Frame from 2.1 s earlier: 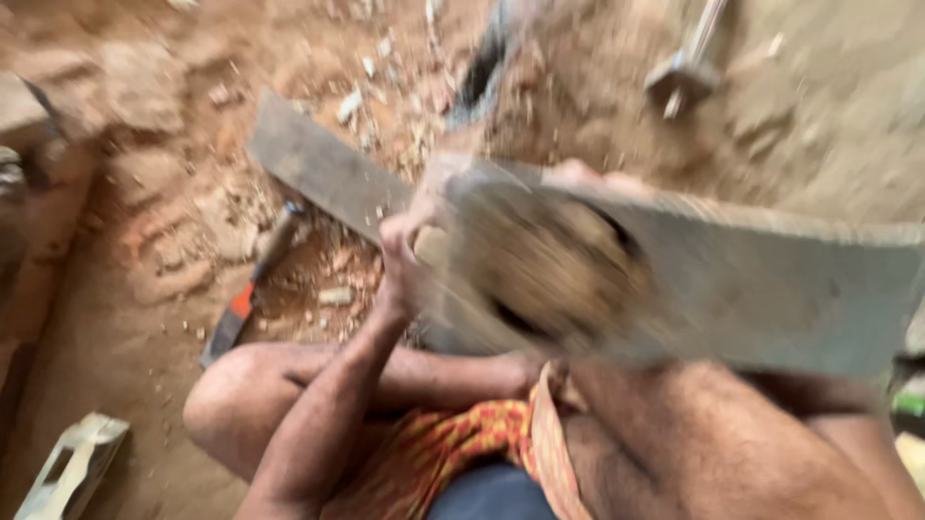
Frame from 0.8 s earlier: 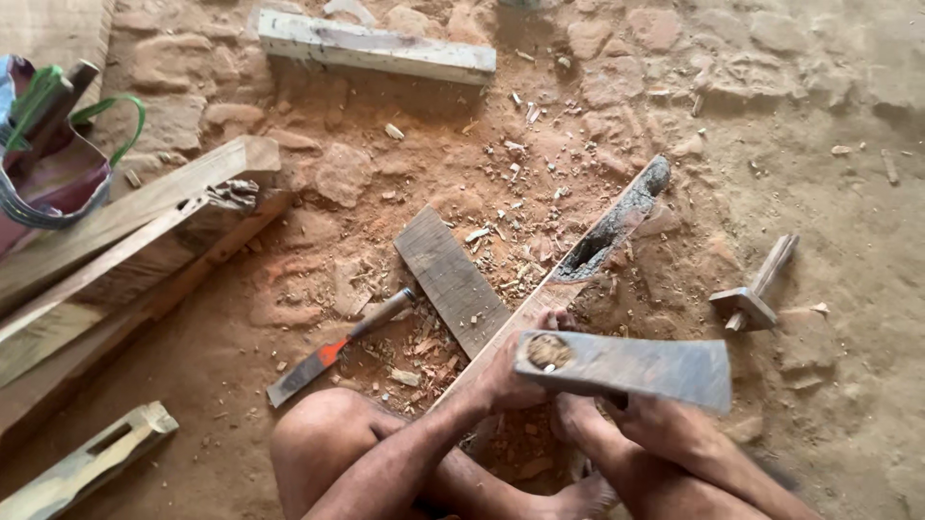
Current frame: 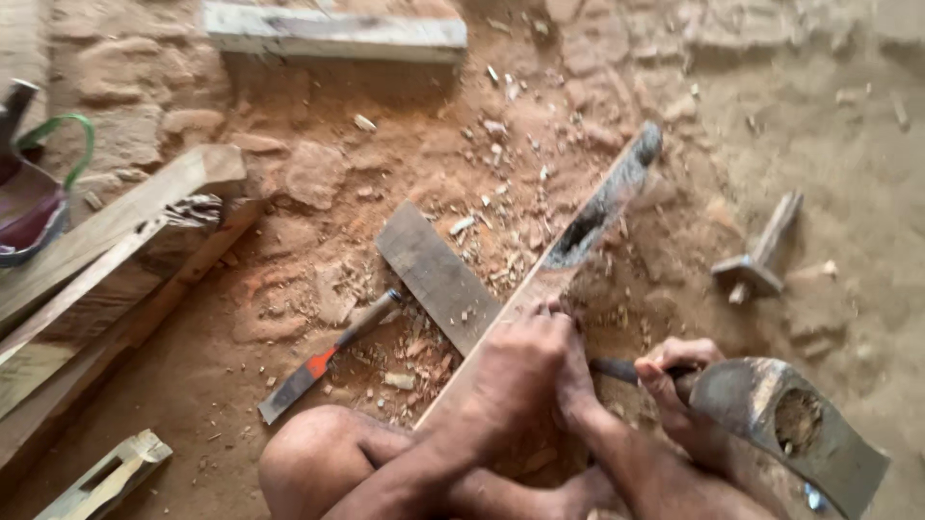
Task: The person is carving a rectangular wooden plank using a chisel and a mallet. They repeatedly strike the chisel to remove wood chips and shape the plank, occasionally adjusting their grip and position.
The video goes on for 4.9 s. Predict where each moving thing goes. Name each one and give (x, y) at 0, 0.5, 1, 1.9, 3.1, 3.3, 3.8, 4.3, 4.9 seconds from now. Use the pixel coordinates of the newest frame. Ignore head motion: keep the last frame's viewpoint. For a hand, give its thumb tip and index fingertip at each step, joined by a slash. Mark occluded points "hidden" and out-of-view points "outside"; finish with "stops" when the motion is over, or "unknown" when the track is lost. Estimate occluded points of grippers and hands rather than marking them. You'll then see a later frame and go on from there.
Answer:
iron adze with dark wooden handle (used as mallet): (744, 402) (754, 407) (759, 402) (788, 436) (782, 403) (779, 398) (795, 382) (796, 370) (908, 413)
narrow chisel with light wooden handle: hidden hidden (534, 366) (517, 359) (432, 377) (420, 366) (403, 363) stops
wide chisel with orange-painted blade: (332, 352) (332, 352) (332, 352) (332, 352) (332, 352) (332, 352) (336, 355) (413, 312) (544, 411)
left hand: (556, 342)/(553, 334) (572, 354)/(565, 342) (569, 380)/(556, 359) (554, 374)/(542, 371) (501, 369)/(483, 330) (485, 364)/(468, 328) (385, 311)/(375, 292) (435, 276)/(449, 267) (672, 454)/(667, 455)
right hand: (647, 369)/(669, 357) (651, 373)/(675, 361) (655, 370)/(681, 359) (685, 382)/(719, 377) (686, 363)/(715, 362) (688, 359)/(717, 359) (696, 346)/(725, 348) (700, 342)/(726, 341) (817, 379)/(845, 372)

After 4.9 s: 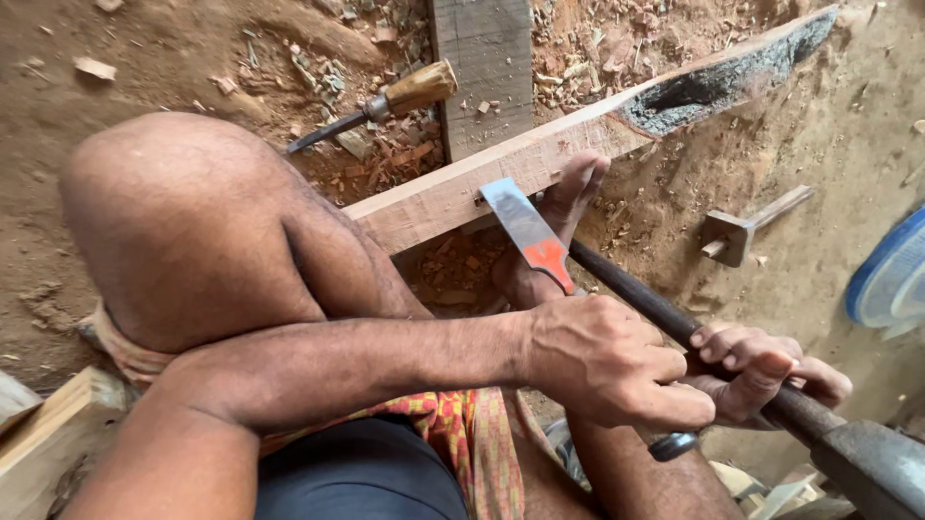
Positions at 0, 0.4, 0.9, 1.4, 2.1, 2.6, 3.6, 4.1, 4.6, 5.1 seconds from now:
iron adze with dark wooden handle (used as mallet): (817, 430) (821, 435) (822, 432) (828, 437) (832, 437) (837, 442) (895, 424) (889, 396) (915, 455) (838, 451)
wide chisel with orange-painted blade: (575, 296) (572, 297) (571, 293) (579, 275) (562, 281) (562, 261) (557, 246) (535, 254) (567, 244) (563, 243)
left hand: (670, 400)/(670, 402) (682, 403)/(677, 404) (688, 401)/(697, 403) (726, 373)/(761, 367) (722, 376)/(765, 380) (730, 418)/(771, 337) (756, 343)/(778, 300) (730, 313)/(763, 297) (732, 296)/(746, 296) (731, 305)/(728, 303)
right hand: (772, 372)/(790, 375) (777, 382)/(797, 381) (613, 232)/(648, 225) (667, 288)/(693, 251) (686, 312)/(704, 279) (659, 270)/(685, 241) (668, 248)/(694, 225) (701, 303)/(731, 281) (546, 190)/(568, 180) (548, 194)/(575, 187)

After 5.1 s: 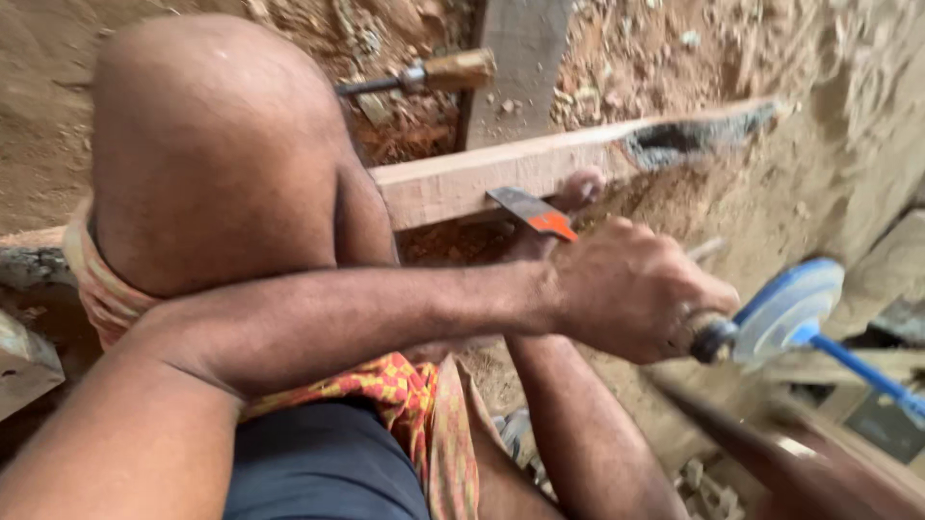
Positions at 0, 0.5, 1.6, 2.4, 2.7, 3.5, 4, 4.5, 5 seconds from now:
iron adze with dark wooden handle (used as mallet): (766, 455) (772, 476) (720, 399) (686, 358) (687, 362) (719, 392) stops
wide chisel with orange-painted blade: (593, 251) (605, 254) (629, 242) (570, 273) (569, 269) (725, 194) (643, 209) (627, 202) (631, 252)
left hand: (706, 328)/(702, 326) (716, 322)/(702, 315) (713, 306)/(674, 291) (649, 281)/(611, 273) (641, 224)/(606, 230) (755, 268)/(731, 204) (700, 245)/(628, 224) (682, 243)/(610, 225) (680, 292)/(634, 274)
right hand: (553, 206)/(579, 204) (731, 409)/(740, 401) (679, 331)/(681, 335) (644, 298)/(648, 305) (647, 305)/(651, 311) (690, 339)/(689, 341) stops

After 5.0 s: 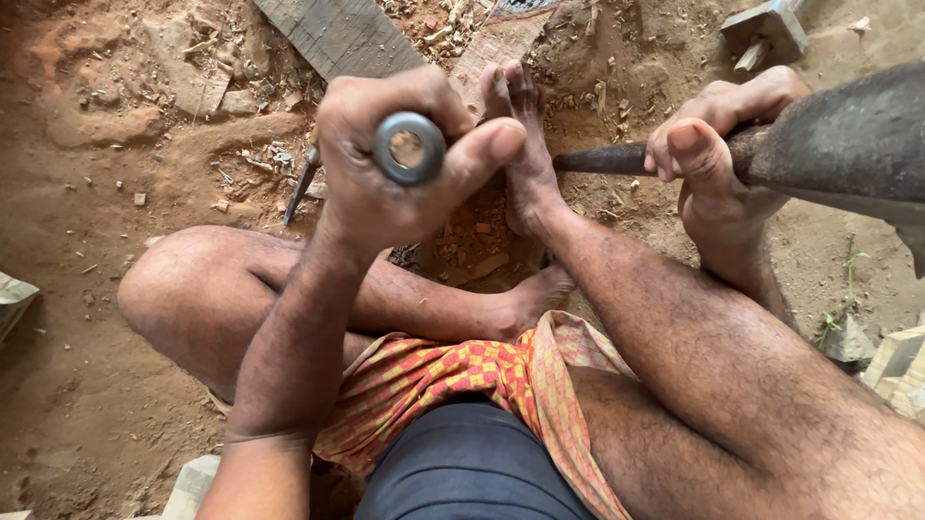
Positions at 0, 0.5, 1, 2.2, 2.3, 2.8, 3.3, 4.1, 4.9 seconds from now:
iron adze with dark wooden handle (used as mallet): (802, 152) (808, 127) (723, 131) (827, 94) outside (656, 149) (688, 192) (700, 167) (686, 159)
wide chisel with orange-painted blade: (412, 152) (504, 186) (504, 210) (486, 106) (511, 103) (450, 141) (447, 264) outside (243, 109)
left hand: (506, 131)/(457, 157) (565, 161)/(517, 166) (567, 174)/(539, 145) (570, 100)/(534, 94) (575, 101)/(531, 104) (526, 160)/(519, 116) (518, 175)/(479, 197) outside (325, 66)/(296, 59)
right hand: (683, 132)/(717, 127) (658, 127)/(679, 87) (716, 155)/(730, 67) (655, 144)/(655, 61) (587, 136)/(580, 57) (537, 115)/(530, 49) (506, 89)/(497, 45) (495, 110)/(479, 56) (509, 110)/(474, 55)

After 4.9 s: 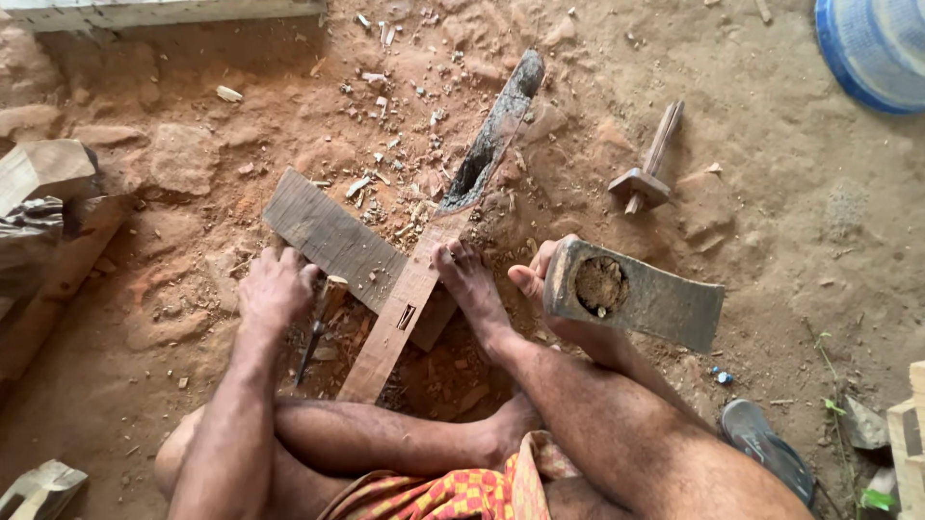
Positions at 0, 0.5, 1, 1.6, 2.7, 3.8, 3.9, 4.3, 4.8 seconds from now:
iron adze with dark wooden handle (used as mallet): (607, 289) (618, 281) (700, 298) (669, 311) (594, 310) (491, 298) (523, 297) (609, 256) (623, 276)
narrow chisel with light wooden handle: (318, 326) (321, 307) (332, 261) (352, 265) (362, 278) hidden hidden (418, 295) (350, 327)
wide chisel with orange-painted blade: (267, 311) (264, 344) stops
left hand: (328, 271)/(308, 269) (331, 308)/(320, 282) (392, 240)/(386, 231) (427, 247)/(415, 252) (374, 231)/(380, 243) (449, 301)/(443, 279) (452, 256)/(443, 249) (472, 212)/(457, 224) (428, 336)/(405, 317)
right hand: (467, 276)/(430, 247) (450, 271)/(450, 247) (493, 286)/(462, 255) (437, 265)/(461, 246) (473, 291)/(488, 266) (484, 342)/(495, 340) (496, 341)/(504, 338) (521, 270)/(539, 273) (541, 275)/(571, 270)

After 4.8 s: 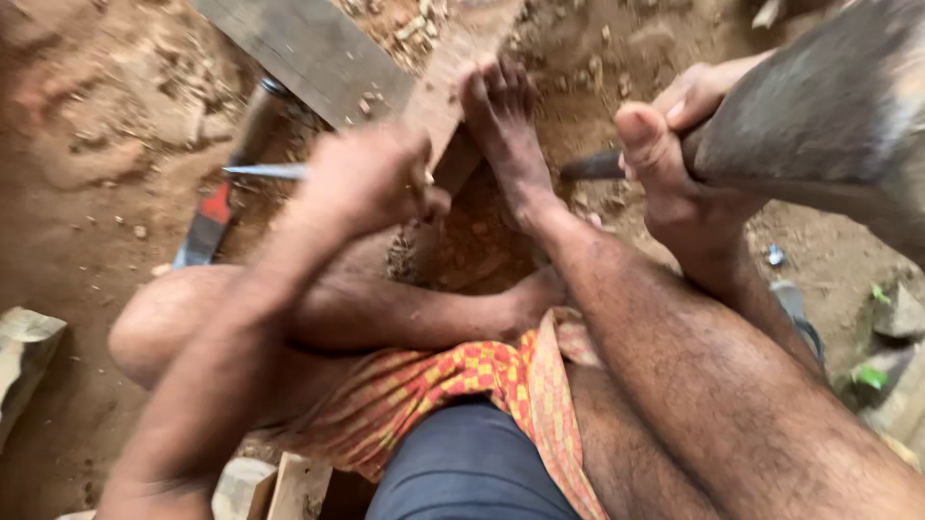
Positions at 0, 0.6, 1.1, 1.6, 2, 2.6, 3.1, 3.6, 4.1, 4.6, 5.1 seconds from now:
iron adze with dark wooden handle (used as mallet): (781, 137) (769, 142) (759, 144) (779, 163) (778, 150) (600, 130) (701, 126) (747, 81) (756, 102) (858, 208) (857, 206)
narrow chisel with light wooden handle: (332, 175) (332, 173) (325, 171) (396, 120) (421, 105) (401, 183) (385, 248) (395, 227) (317, 202) (146, 60) (361, 108)
left hand: (441, 185)/(411, 156) (391, 161)/(386, 149) (400, 160)/(388, 127) (471, 128)/(438, 127) (488, 115)/(454, 112) (492, 192)/(504, 116) (429, 252)/(409, 264) (409, 269)/(396, 230) (341, 273)/(354, 257) (246, 39)/outside (430, 112)/(400, 94)
right hand: (631, 118)/(686, 115) (489, 103)/(496, 73) (504, 90)/(511, 79) (465, 114)/(509, 48) (482, 111)/(476, 91) (509, 149)/(518, 102) (468, 104)/(473, 36) (488, 92)/(472, 52) (488, 101)/(481, 69) (530, 82)/(525, 72) (484, 96)/(480, 112)

